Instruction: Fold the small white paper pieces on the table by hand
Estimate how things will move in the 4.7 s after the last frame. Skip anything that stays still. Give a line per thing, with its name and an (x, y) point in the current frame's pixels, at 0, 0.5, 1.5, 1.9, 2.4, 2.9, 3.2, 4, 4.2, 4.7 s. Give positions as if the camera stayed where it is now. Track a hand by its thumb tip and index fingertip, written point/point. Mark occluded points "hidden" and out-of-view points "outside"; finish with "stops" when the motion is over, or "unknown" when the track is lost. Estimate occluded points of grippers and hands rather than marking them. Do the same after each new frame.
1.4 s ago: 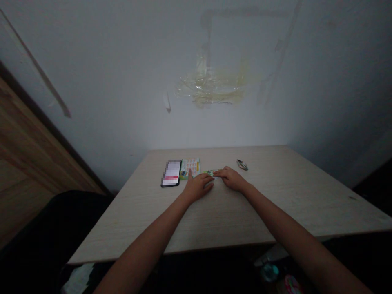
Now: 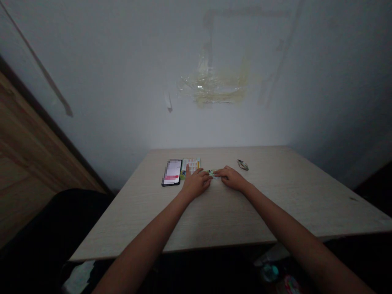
left hand: (210, 181)/(214, 179) (207, 178)/(209, 176) (206, 179)/(208, 175) (206, 179)/(208, 175) (206, 178)/(208, 175) (206, 177)/(207, 176) (207, 174)/(207, 176) (209, 175)/(207, 176) (211, 176)/(209, 175) (215, 178)/(208, 171)

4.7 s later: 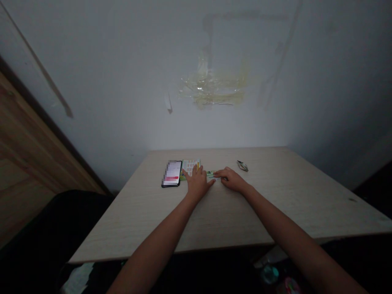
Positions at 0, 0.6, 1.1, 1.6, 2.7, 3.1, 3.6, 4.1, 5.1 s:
left hand: (215, 179)/(208, 173) (212, 177)/(211, 179) (216, 180)/(211, 179) (213, 182)/(211, 179) (207, 176)/(207, 177) stops

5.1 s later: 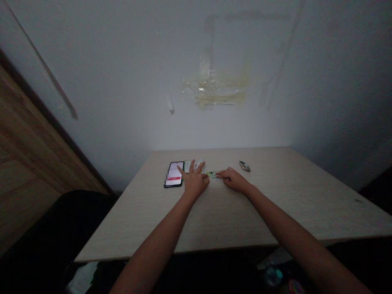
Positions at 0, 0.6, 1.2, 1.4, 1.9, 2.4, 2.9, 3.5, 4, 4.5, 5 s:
left hand: (209, 178)/(210, 178) (208, 178)/(209, 177) (210, 175)/(210, 176) (211, 177)/(210, 176) (218, 180)/(212, 174) (216, 181)/(211, 177) (213, 181)/(213, 179) (209, 177)/(208, 177) (211, 178)/(209, 178) (212, 179)/(212, 178) (214, 180)/(215, 176)

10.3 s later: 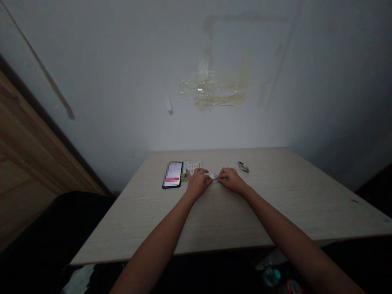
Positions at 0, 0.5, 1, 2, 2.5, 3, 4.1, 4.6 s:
right hand: (218, 180)/(217, 181) (217, 179)/(217, 179) (217, 177)/(218, 177) (217, 178)/(218, 176) (219, 176)/(219, 175) (221, 174)/(220, 171) stops

